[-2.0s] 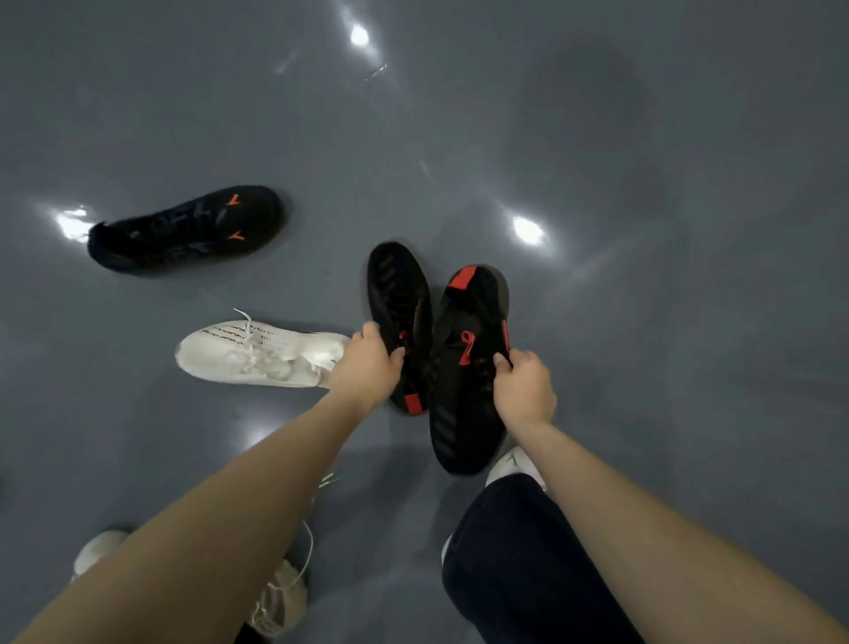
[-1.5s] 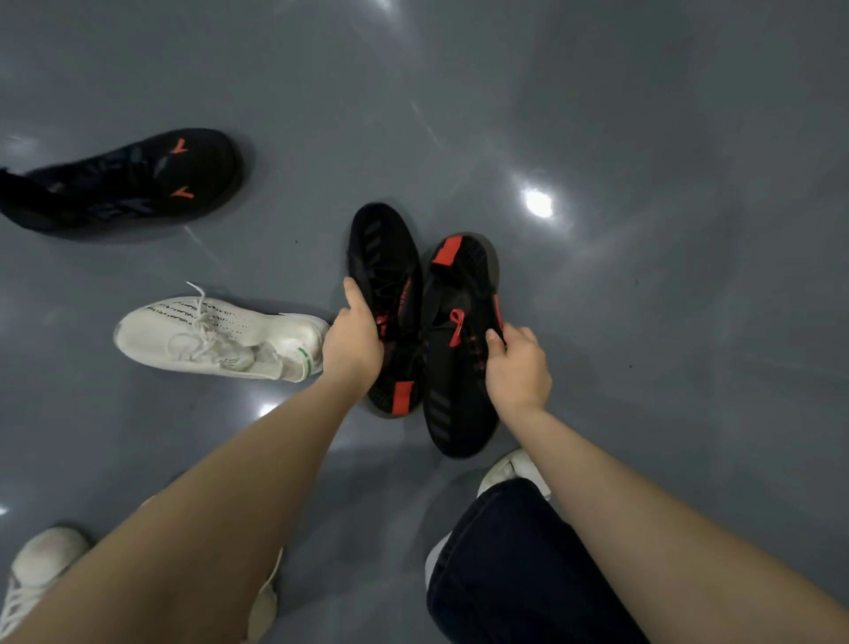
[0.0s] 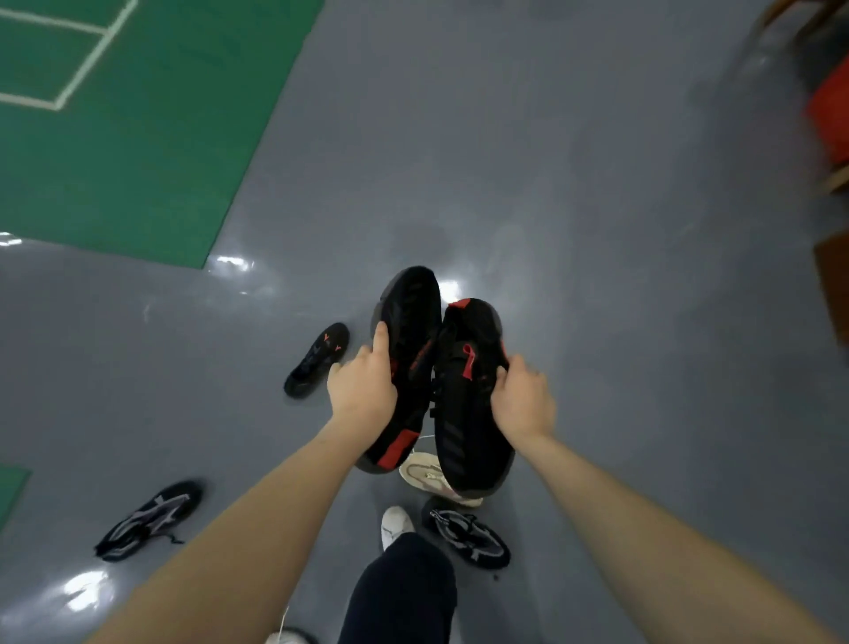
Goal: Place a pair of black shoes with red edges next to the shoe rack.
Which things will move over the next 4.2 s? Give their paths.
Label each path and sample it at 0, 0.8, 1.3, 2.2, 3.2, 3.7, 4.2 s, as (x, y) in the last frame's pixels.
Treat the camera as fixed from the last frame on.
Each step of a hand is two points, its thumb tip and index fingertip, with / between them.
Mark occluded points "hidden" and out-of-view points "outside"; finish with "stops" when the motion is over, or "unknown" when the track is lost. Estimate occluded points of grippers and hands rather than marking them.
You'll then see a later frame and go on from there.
black shoe with red accents: (402, 368) outside outside outside outside outside outside
black shoe with red accents: (471, 396) outside outside outside outside outside outside
left hand: (376, 373)/(372, 315) outside outside outside outside outside outside
right hand: (503, 363)/(506, 369) outside outside outside outside outside outside

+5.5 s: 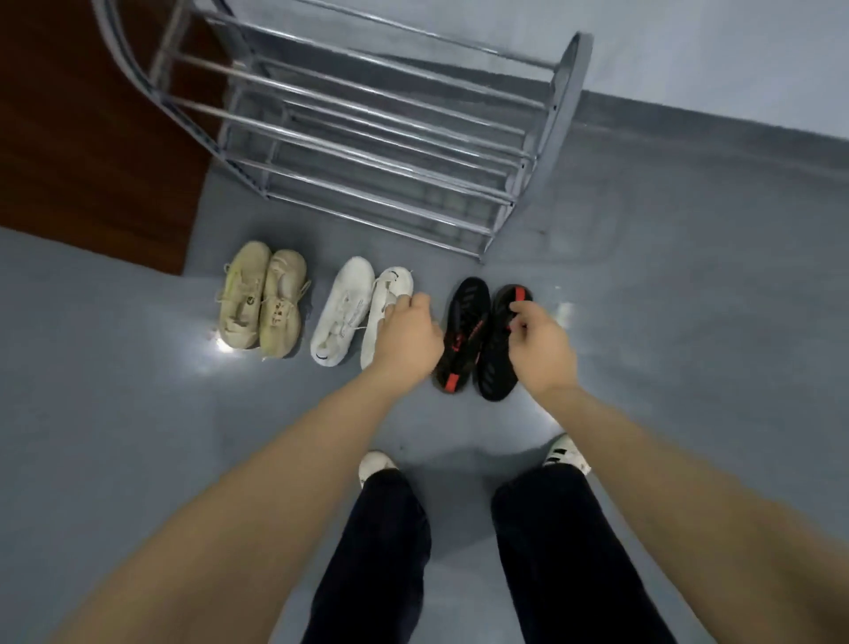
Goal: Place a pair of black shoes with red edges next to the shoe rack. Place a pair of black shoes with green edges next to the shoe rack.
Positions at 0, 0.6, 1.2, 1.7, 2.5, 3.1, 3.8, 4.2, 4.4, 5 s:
left hand: (432, 319)/(425, 301) outside unknown
right hand: (520, 327)/(514, 304) (102, 269)/(92, 230) unknown

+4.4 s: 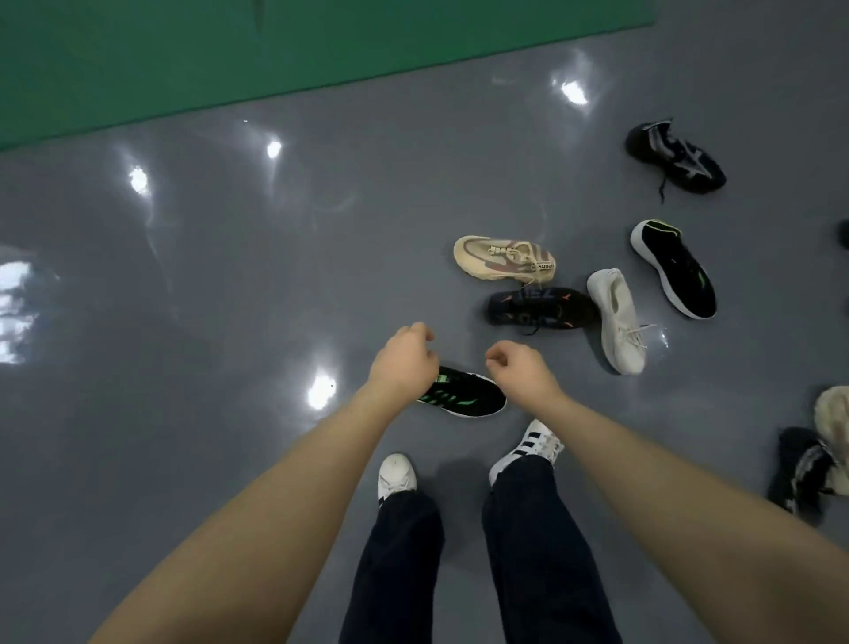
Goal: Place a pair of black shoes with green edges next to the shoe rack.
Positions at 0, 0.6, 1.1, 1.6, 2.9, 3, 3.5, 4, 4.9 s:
black shoe with green stripes: (455, 392) (446, 385) (468, 362) (590, 299) (815, 227) (816, 236) (737, 263) (712, 262) outside
black shoe with green stripes: (674, 268) (674, 268) (674, 268) (674, 268) (674, 268) (674, 268) (674, 268) (669, 260) (829, 143)
left hand: (427, 346)/(427, 335) (420, 376)/(416, 357) (447, 350)/(443, 325) (564, 292)/(553, 232) (782, 197)/(766, 189) (786, 196)/(765, 190) (694, 252)/(670, 257) (659, 258)/(650, 257) (819, 113)/(816, 104)
right hand: (491, 360)/(484, 360) (440, 381)/(446, 368) (483, 350)/(480, 352) (618, 290)/(613, 298) outside outside (768, 253)/(764, 261) (743, 258)/(736, 260) outside

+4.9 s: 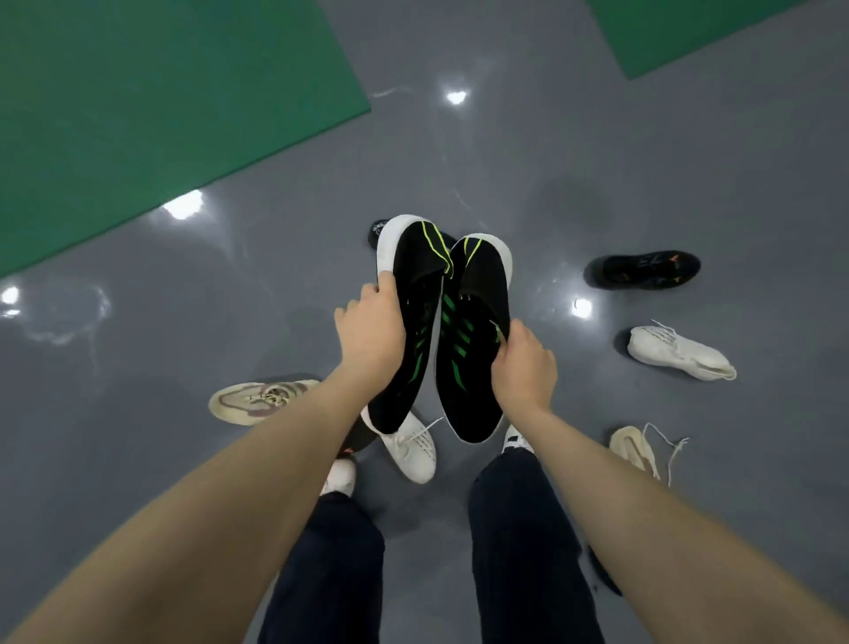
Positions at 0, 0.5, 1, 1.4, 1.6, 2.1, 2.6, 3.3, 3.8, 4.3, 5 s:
black shoe with green stripes: (474, 337) (484, 472) outside outside outside hidden hidden hidden outside outside outside
black shoe with green stripes: (407, 323) (394, 408) outside outside outside hidden hidden hidden outside outside outside
left hand: (373, 307)/(380, 287) (356, 369)/(386, 339) outside unknown
right hand: (513, 341)/(505, 345) (554, 524)/(539, 527) outside unknown

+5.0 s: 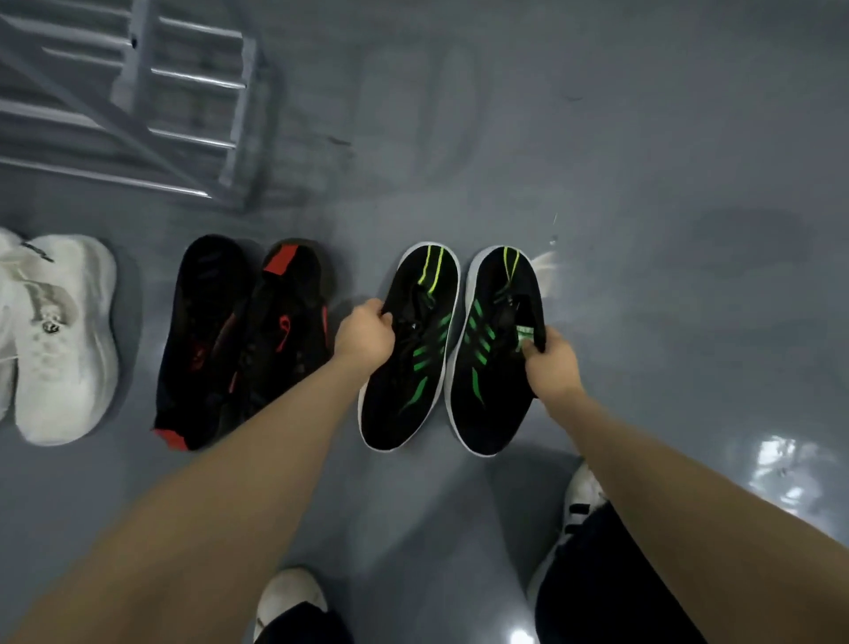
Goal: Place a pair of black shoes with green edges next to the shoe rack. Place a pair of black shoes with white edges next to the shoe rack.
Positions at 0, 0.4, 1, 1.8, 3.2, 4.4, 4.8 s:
black shoe with green stripes: (495, 349) (491, 351) (485, 378) (485, 378) hidden hidden hidden
left hand: (386, 312)/(384, 322) (405, 350)/(388, 315) unknown
right hand: (528, 342)/(521, 333) (509, 366)/(524, 334) unknown

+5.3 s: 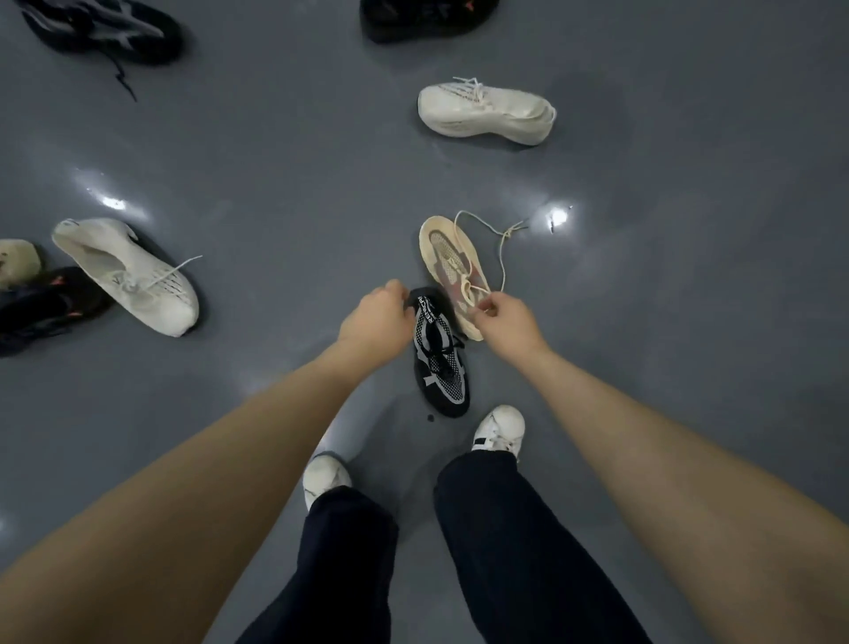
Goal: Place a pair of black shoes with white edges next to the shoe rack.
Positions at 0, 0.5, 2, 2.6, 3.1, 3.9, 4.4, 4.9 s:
black shoe with white mesh pattern: (438, 352) (437, 354) outside outside outside (166, 4) outside outside
black shoe with white mesh pattern: (101, 27) (101, 27) (101, 27) (101, 27) (101, 27) (94, 25) (76, 1) outside
left hand: (404, 304)/(402, 296) (416, 350)/(408, 326) outside outside outside (79, 0)/(39, 23) outside outside
right hand: (469, 307)/(472, 313) (428, 342)/(448, 328) outside outside outside outside outside outside

